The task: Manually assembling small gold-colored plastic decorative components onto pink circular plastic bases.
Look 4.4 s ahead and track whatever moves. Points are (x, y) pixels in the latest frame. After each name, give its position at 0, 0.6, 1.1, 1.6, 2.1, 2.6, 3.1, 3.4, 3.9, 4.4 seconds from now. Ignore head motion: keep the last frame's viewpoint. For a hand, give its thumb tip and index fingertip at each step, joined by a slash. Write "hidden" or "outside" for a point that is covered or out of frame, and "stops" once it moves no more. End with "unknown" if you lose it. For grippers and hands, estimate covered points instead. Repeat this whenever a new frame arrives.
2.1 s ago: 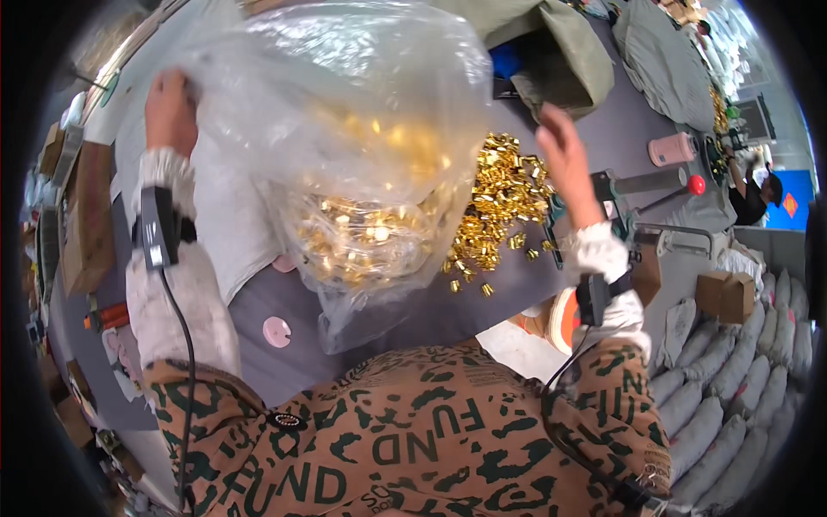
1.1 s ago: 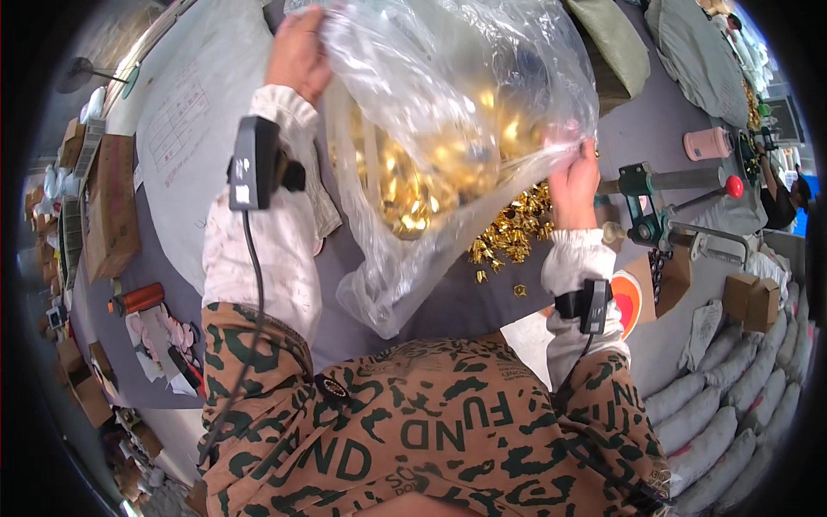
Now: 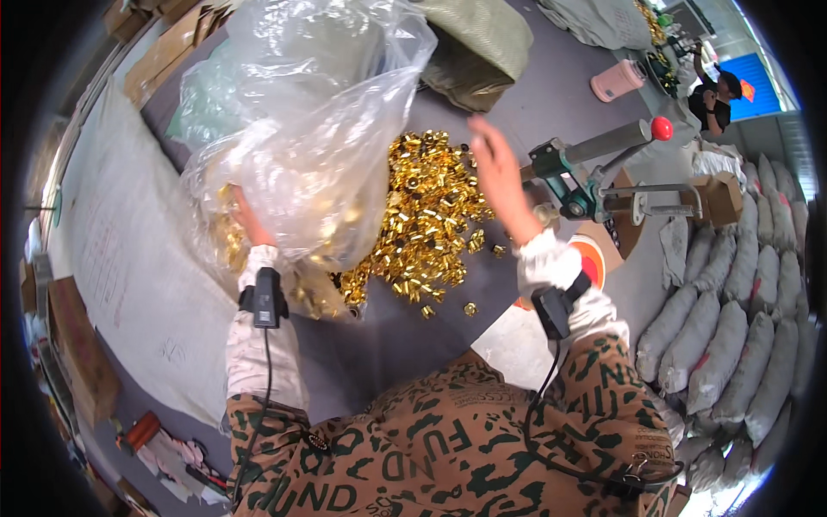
clear plastic bag of gold parts: (304, 162) (274, 124) (277, 127) (274, 148) (284, 158) (285, 136) (275, 129) stops
white woven sack: (142, 258) (142, 258) (142, 258) (142, 258) (142, 258) (142, 258) (155, 330) (106, 316) (112, 365) (125, 299)
pile of gold knobs: (426, 220) (392, 216) (400, 217) (398, 216) (398, 216) (386, 206) (326, 231) stops
left hand: (271, 197)/(243, 182) (249, 163)/(233, 148) (233, 221)/(215, 203) (297, 270)/(277, 253) (333, 287)/(292, 262) (363, 244)/(317, 211) (216, 379)/(222, 373) (117, 376)/(115, 355) (227, 412)/(222, 399) (195, 359)/(183, 357)
right hand: (468, 139)/(468, 122) (422, 144)/(429, 132) (460, 186)/(469, 164) (502, 254)/(510, 228) (452, 278)/(468, 240) (427, 253)/(433, 206) (352, 336)/(325, 316) (179, 341)/(161, 330) (201, 296)/(195, 298) (239, 253)/(231, 260)

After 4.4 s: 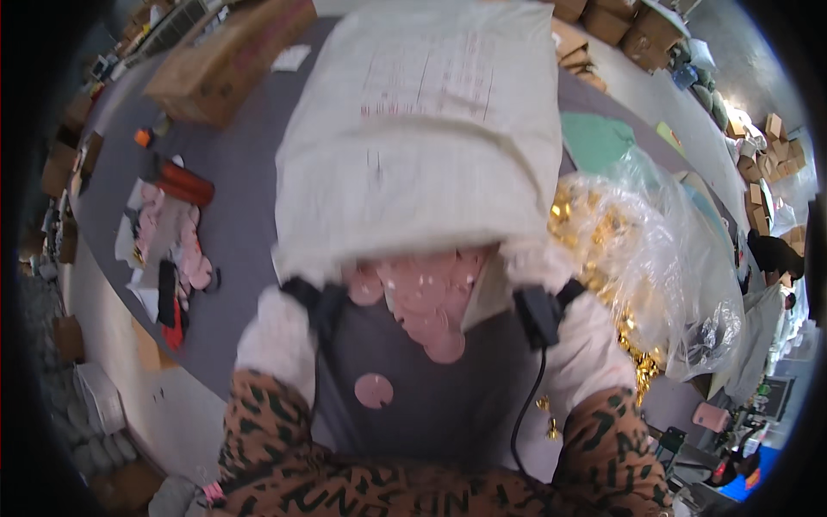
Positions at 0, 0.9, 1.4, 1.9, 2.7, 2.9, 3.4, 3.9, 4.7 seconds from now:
white woven sack: (420, 136) (427, 187) (411, 193) (413, 233) (429, 208) stops
pile of gold knobs: (642, 368) (642, 368) (642, 368) (642, 368) (642, 368) (642, 368) (610, 410) (608, 382) (587, 395)
left hand: (328, 235)/(318, 214) (383, 283)/(377, 270) (296, 304)/(292, 302) (394, 299)/(395, 282) (366, 397)/(356, 365) (371, 391)/(364, 364) (416, 409)/(415, 395) (411, 416)/(411, 399) (418, 425)/(416, 408)
right hand: (511, 268)/(501, 261) (509, 306)/(507, 297) (476, 287)/(471, 278) (505, 306)/(503, 293) (495, 457)/(501, 438) (498, 452)/(507, 438) (580, 422)/(607, 416) (574, 392)/(605, 375) (588, 397)/(609, 389)

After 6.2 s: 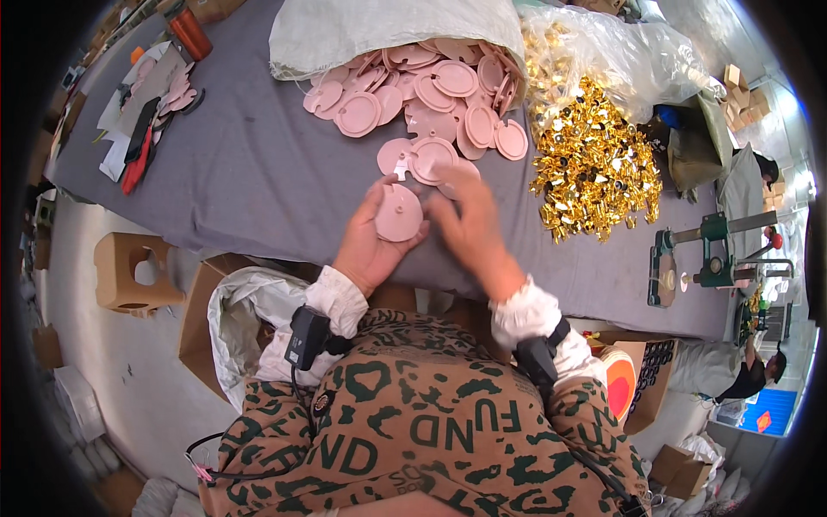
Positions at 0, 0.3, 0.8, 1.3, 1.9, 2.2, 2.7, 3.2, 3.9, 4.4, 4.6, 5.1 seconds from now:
stack of pink discs: (398, 213) (379, 206) (348, 198) (373, 207) (432, 216) (465, 230) (471, 215) (475, 217) (447, 213) (197, 102) (345, 166) (434, 221)
pink disc: hidden hidden hidden hidden hidden hidden hidden hidden hidden (239, 82) (257, 69) (260, 80)
gold knob: hidden hidden hidden hidden hidden hidden hidden (513, 210) (476, 218) (448, 200) (449, 197) (463, 219)
left hand: (368, 183)/(397, 180) (349, 178)/(380, 170) (317, 174)/(344, 163) (367, 183)/(377, 169) (430, 200)/(433, 180) (467, 216)/(472, 195) (468, 193)/(474, 185) (479, 198)/(481, 186) (470, 220)/(449, 177) (221, 85)/(210, 91) (317, 140)/(337, 139) (428, 190)/(444, 189)
right hand: (420, 212)/(430, 174) (431, 166)/(447, 139) (403, 161)/(396, 149) (404, 210)/(400, 197) (460, 220)/(460, 211) (561, 211)/(567, 202) (573, 209)/(578, 199) (517, 224)/(520, 219) (476, 229)/(479, 217) (482, 209)/(483, 195) (456, 207)/(453, 196) (467, 229)/(467, 219)

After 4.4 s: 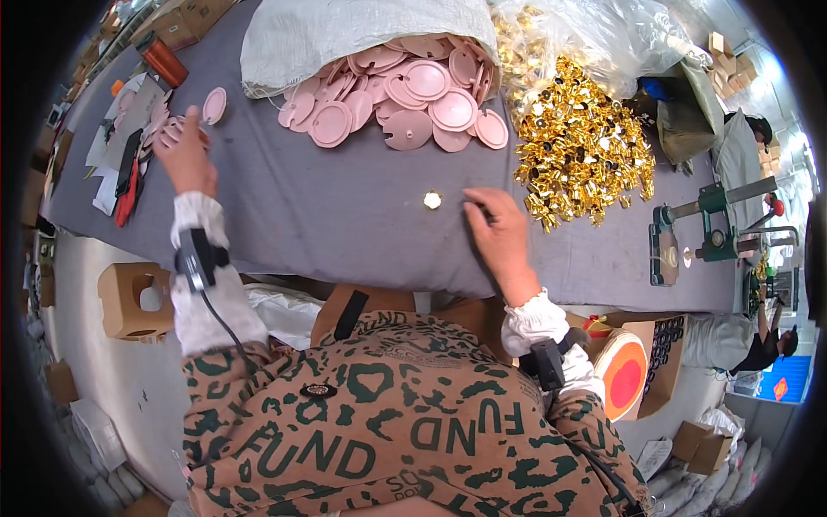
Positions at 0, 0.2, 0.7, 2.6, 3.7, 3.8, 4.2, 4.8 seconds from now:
stack of pink discs: (174, 133) (324, 179) (418, 224) hidden (455, 219) (457, 220) (448, 223) hidden
pink disc: (215, 106) (227, 93) (230, 105) stops
pink disc: hidden hidden (433, 224) (225, 105) (195, 99) stops
gold knob: (432, 200) (432, 197) (444, 219) (222, 112) (203, 101) stops
left hand: (195, 113)/(185, 120) (293, 156)/(313, 152) (408, 194)/(425, 190) (193, 118)/(190, 119) (460, 190)/(471, 192) (467, 196)/(470, 192) (460, 222)/(459, 199) (235, 117)/(222, 106)
right hand: (468, 205)/(467, 191) (441, 206)/(437, 195) (452, 229)/(451, 219) (469, 231)/(463, 219) (493, 240)/(491, 218) (491, 247)/(486, 225) (467, 246)/(461, 229) (540, 217)/(541, 204)

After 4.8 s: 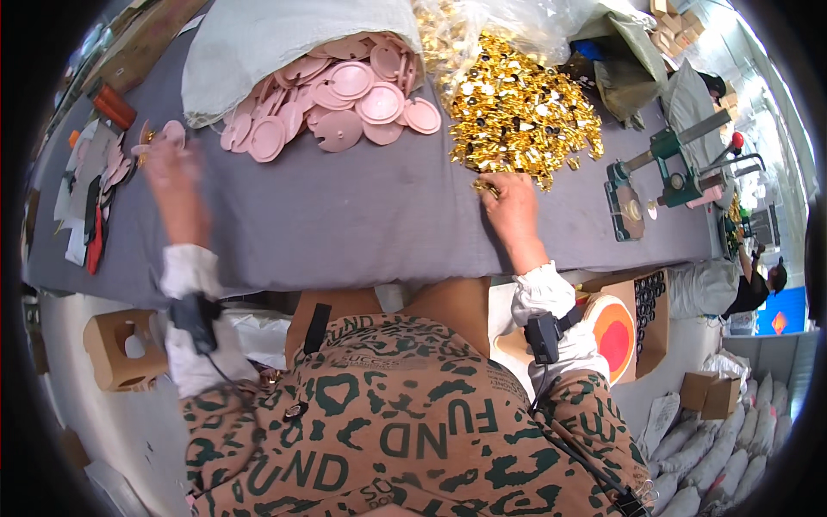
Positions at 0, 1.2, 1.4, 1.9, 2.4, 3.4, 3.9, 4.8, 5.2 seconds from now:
stack of pink discs: hidden (416, 221) (421, 218) (383, 231) (142, 151) (412, 219) (412, 221) hidden hidden
gold knob: (488, 189) (438, 228) (436, 231) (409, 225) hidden hidden hidden hidden hidden
pink disc: hidden (425, 221) (430, 218) (410, 223) (313, 161) (175, 82) stops
pink disc: hidden hidden hidden hidden hidden (412, 218) (416, 220) (169, 117) (169, 117)
gold knob: hidden hidden hidden hidden (500, 198) (426, 237) (419, 239) (137, 162) (137, 162)
left hand: (178, 144)/(167, 135) (393, 185)/(430, 189) (401, 190)/(432, 195) (385, 221)/(384, 192) (129, 147)/(137, 127) (388, 192)/(429, 195) (385, 197)/(424, 196) (262, 142)/(229, 104) (303, 164)/(300, 131)
right hand: (487, 192)/(486, 180) (443, 225)/(437, 215) (444, 228)/(437, 217) (394, 233)/(382, 222) (506, 207)/(509, 197) (433, 249)/(428, 226) (431, 242)/(428, 217) (349, 144)/(360, 108) (360, 175)/(362, 144)

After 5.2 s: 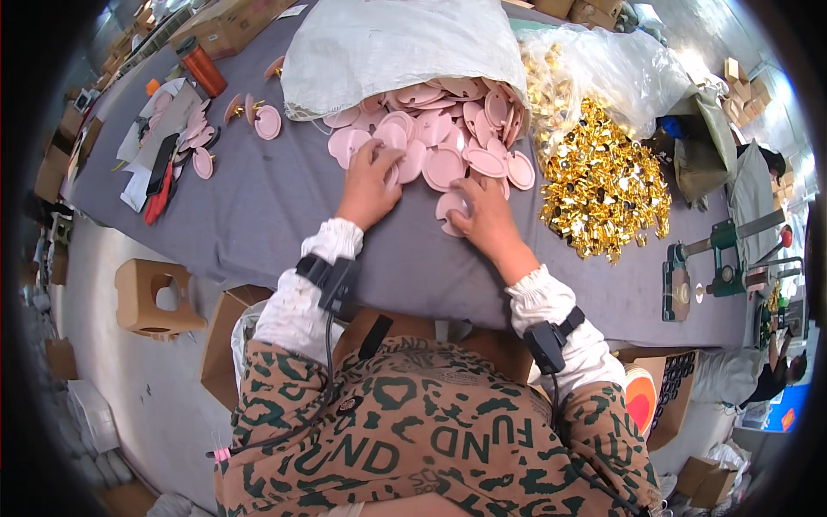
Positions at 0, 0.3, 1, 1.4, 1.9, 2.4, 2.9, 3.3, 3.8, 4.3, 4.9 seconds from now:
stack of pink discs: hidden hidden (431, 279) (402, 270) (389, 269) (387, 265) (424, 273) (484, 285) (491, 278) stops
left hand: (396, 186)/(400, 154) (436, 234)/(442, 197) (403, 237)/(441, 238) (374, 237)/(416, 232) (373, 247)/(394, 233) (374, 248)/(394, 228) (408, 255)/(422, 231) (485, 271)/(496, 251) (498, 259)/(504, 244) (494, 259)/(506, 251) (506, 269)/(501, 250)
right hand: (450, 212)/(459, 183) (490, 233)/(502, 211) (443, 285)/(456, 251) (488, 246)/(488, 233) (441, 248)/(455, 222) (423, 241)/(418, 206) (436, 296)/(441, 249) (571, 259)/(583, 252) (532, 277)/(532, 269) (519, 291)/(524, 285) (525, 289)/(522, 283)

